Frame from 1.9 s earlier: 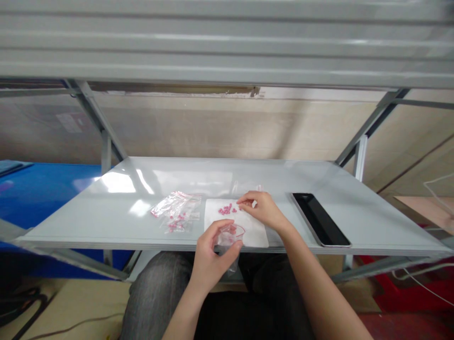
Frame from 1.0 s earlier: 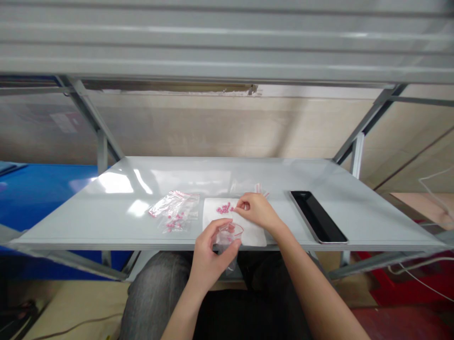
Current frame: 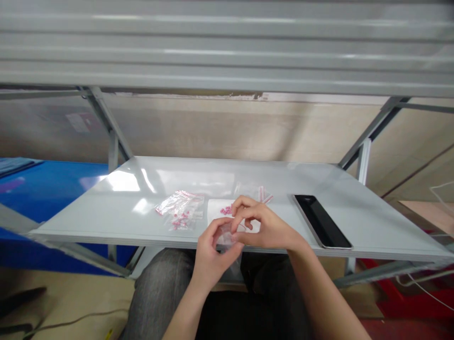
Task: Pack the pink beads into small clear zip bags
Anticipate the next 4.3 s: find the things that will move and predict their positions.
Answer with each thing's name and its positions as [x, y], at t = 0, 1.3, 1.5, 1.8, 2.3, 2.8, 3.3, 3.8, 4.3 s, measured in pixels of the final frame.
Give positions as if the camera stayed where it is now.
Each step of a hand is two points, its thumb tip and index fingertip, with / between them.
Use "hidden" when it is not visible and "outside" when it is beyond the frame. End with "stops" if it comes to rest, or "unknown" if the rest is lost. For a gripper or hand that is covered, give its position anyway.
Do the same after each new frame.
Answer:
small clear zip bag: [227, 242] [214, 243] [211, 248] [212, 256] [213, 257] [210, 255] [169, 223] [181, 213] hidden
left hand: [241, 241]/[234, 223] [211, 237]/[208, 233] [215, 239]/[215, 244] [213, 243]/[214, 253] [212, 246]/[210, 254] [200, 243]/[200, 247] [159, 204]/[165, 204] [177, 185]/[173, 177] [236, 197]/[246, 195]
right hand: [233, 238]/[232, 236] [224, 230]/[238, 230] [224, 232]/[232, 232] [225, 237]/[227, 240] [221, 244]/[214, 240] [214, 238]/[214, 248] [179, 222]/[169, 208] [247, 184]/[240, 181] [252, 197]/[250, 193]

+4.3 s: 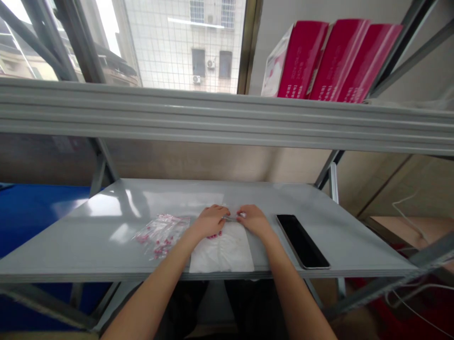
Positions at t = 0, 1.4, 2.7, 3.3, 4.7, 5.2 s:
small clear zip bag: [231, 214] [209, 222] [214, 232] [208, 230] [205, 232] [205, 233]
left hand: [223, 220]/[232, 217] [196, 211]/[192, 205] [213, 231]/[209, 235] [216, 230]/[211, 215] [216, 235]/[213, 221] [215, 234]/[214, 221]
right hand: [239, 218]/[237, 215] [218, 230]/[220, 233] [224, 227]/[226, 235] [226, 220]/[227, 228] [222, 221]/[218, 221] [225, 234]/[221, 235]

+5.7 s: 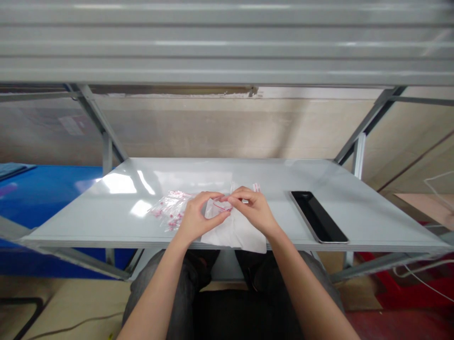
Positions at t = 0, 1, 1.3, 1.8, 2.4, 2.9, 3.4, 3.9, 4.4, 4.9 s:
small clear zip bag: [216, 209] [215, 207] [215, 207] [216, 209] [219, 214] [219, 208] [216, 219] [218, 219] [217, 223] [215, 219]
left hand: [227, 211]/[224, 198] [227, 209]/[223, 198] [227, 210]/[223, 198] [227, 211]/[225, 200] [217, 200]/[213, 198] [211, 199]/[203, 196] [220, 216]/[219, 211] [218, 211]/[218, 214] [217, 212]/[216, 217] [209, 205]/[212, 207]
right hand: [229, 198]/[225, 202] [231, 197]/[224, 196] [234, 205]/[228, 207] [222, 205]/[220, 207] [227, 206]/[230, 202] [232, 201]/[244, 200] [228, 209]/[244, 205] [229, 209]/[244, 205] [221, 210]/[223, 213] [220, 207]/[227, 211]

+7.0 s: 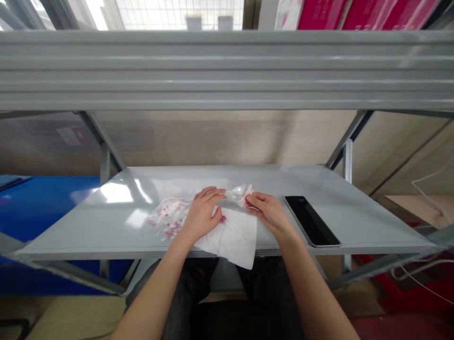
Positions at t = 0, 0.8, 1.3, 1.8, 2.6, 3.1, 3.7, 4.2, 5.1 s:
small clear zip bag: [238, 195] [227, 218] [227, 221] [224, 219] [203, 215] [209, 219] stops
left hand: [218, 208]/[228, 201] [225, 218]/[222, 229] [243, 239]/[236, 201] [238, 227]/[233, 204] [214, 210]/[210, 200] [222, 219]/[219, 209] stops
right hand: [246, 197]/[246, 200] [230, 218]/[234, 223] [235, 217]/[238, 220] [236, 217]/[238, 218] [229, 218]/[225, 219] [229, 214]/[227, 215] [228, 211]/[224, 211] [228, 213]/[225, 215] [228, 216]/[227, 217]

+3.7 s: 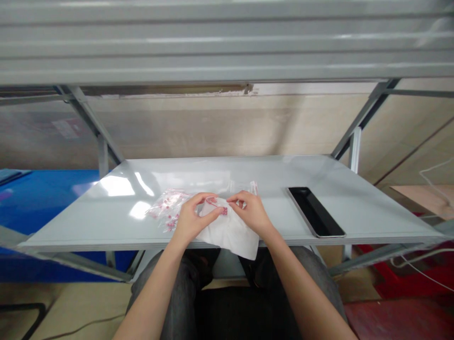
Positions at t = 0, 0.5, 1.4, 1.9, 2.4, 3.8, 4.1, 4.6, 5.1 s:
small clear zip bag: [209, 210] [208, 210] [209, 211] [209, 211] [208, 211] [210, 213] [210, 213] [211, 215] [210, 220]
right hand: [230, 203]/[225, 203] [230, 205]/[227, 207] [230, 207]/[229, 209] [227, 202]/[226, 204] [229, 207]/[229, 209] [230, 208]/[227, 210] [229, 210]/[227, 211] [220, 207]/[218, 209] [222, 210]/[225, 210]

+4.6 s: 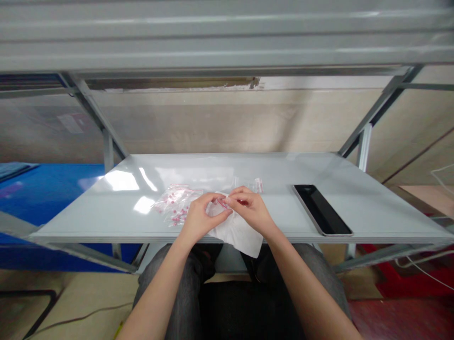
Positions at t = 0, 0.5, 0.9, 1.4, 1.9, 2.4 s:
small clear zip bag: [216, 211] [215, 215] [219, 217] [219, 221] stops
left hand: [228, 210]/[226, 201] [224, 206]/[218, 199] [217, 201]/[215, 202] [218, 205]/[216, 203] [220, 207]/[218, 208] [215, 208]/[213, 212]
right hand: [225, 202]/[224, 205] [227, 206]/[230, 206] [229, 206]/[235, 198] [225, 207]/[238, 203] stops

